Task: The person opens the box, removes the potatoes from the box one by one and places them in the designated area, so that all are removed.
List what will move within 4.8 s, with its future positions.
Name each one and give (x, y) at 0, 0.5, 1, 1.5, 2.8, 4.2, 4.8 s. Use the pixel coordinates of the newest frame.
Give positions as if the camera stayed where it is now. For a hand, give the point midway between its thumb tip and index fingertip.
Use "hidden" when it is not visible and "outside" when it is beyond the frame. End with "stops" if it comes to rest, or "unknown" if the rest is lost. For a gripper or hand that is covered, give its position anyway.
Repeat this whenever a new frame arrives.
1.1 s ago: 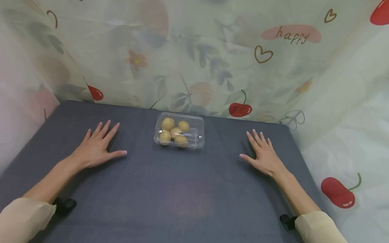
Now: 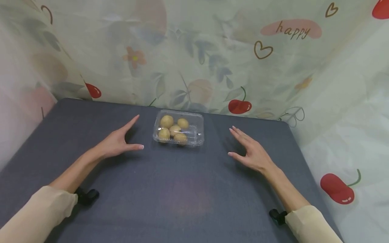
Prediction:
clear plastic box lid: (179, 126) (179, 126) (179, 126) (179, 126) (179, 126) (179, 122) (180, 118)
left hand: (143, 130) (153, 129) (157, 129) (159, 129) stops
right hand: (228, 142) (221, 141) (217, 139) (209, 142) (200, 142) (201, 136) (204, 129)

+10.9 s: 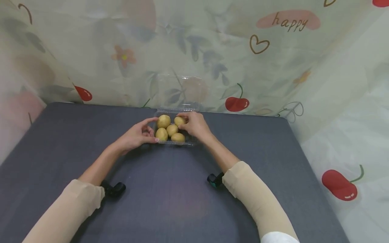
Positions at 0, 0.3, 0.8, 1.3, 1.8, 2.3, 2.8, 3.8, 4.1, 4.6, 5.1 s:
small yellow potato: (180, 122) (179, 121) (185, 116) (192, 114) (200, 114) (211, 113) (218, 113) (223, 117) stops
right hand: (178, 122) (178, 120) (182, 115) (189, 115) (197, 115) (207, 113) (215, 113) (219, 117) (219, 116) (223, 110) (218, 111)

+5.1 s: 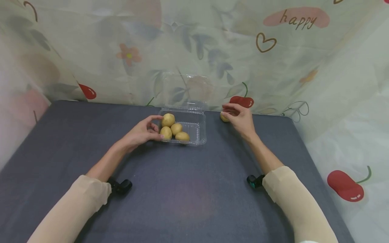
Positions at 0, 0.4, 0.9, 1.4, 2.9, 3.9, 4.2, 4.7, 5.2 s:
oval yellow potato: (182, 137) (182, 137) (182, 137) (182, 137) (181, 137) (189, 124) (195, 120) (208, 119) (226, 117)
right hand: (222, 110) (215, 114) (206, 121) (196, 126) (179, 135) (186, 124) (192, 121) (205, 119) (222, 117)

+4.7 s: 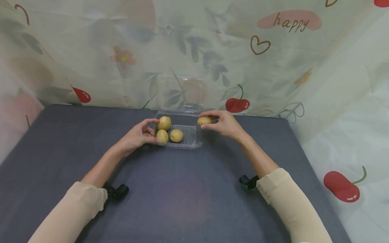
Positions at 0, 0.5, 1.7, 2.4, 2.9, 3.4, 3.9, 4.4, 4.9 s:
oval yellow potato: (204, 122) (222, 119) (237, 117) (235, 120) stops
right hand: (201, 122) (218, 119) (232, 115) (230, 118) (232, 116) (232, 113) (220, 110) (210, 112) (202, 118)

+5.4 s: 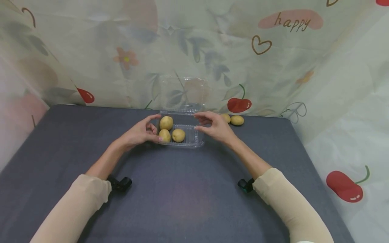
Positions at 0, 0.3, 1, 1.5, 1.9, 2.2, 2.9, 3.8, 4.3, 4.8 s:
round yellow potato: (179, 135) (179, 135) (179, 135) (179, 135) (177, 136) (178, 135) (178, 130) (193, 123) (202, 121) (211, 121)
right hand: (194, 122) (190, 124) (181, 130) (179, 133) (177, 135) (176, 134) (176, 130) (191, 123) (200, 121) (208, 121)

